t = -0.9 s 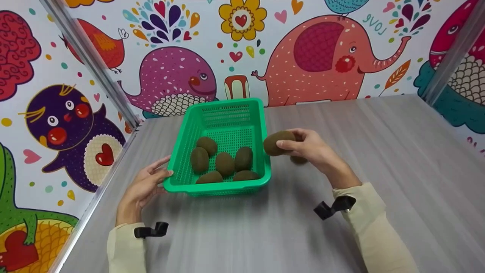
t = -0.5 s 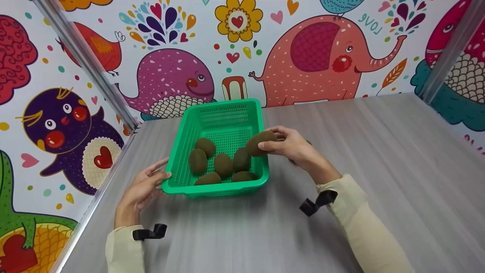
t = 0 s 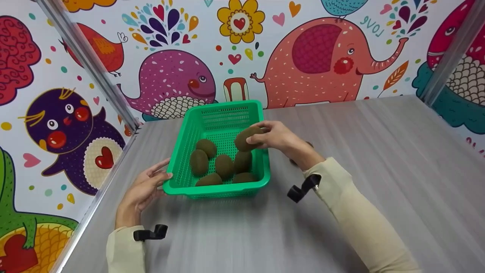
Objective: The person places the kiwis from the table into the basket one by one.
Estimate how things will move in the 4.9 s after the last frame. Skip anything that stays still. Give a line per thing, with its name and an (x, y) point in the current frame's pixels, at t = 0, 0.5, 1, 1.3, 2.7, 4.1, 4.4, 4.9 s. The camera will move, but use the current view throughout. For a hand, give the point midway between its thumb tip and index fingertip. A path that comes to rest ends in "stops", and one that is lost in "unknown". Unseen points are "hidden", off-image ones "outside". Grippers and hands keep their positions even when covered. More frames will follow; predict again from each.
brown kiwi: (249, 139) (236, 141) (232, 143) (232, 143) (243, 129) stops
right hand: (249, 138) (237, 140) (234, 143) (234, 146) (237, 143) (302, 141) (301, 146) (302, 150)

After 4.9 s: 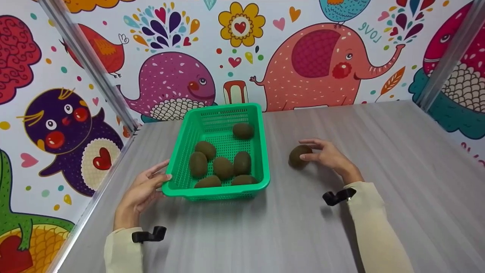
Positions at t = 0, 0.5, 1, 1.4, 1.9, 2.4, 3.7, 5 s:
brown kiwi: (300, 156) (300, 155) (300, 153) (300, 152) (298, 141) (292, 131) (247, 121) (231, 140)
right hand: (301, 153) (298, 157) (300, 154) (300, 154) (299, 143) (294, 132) (247, 123) (231, 140)

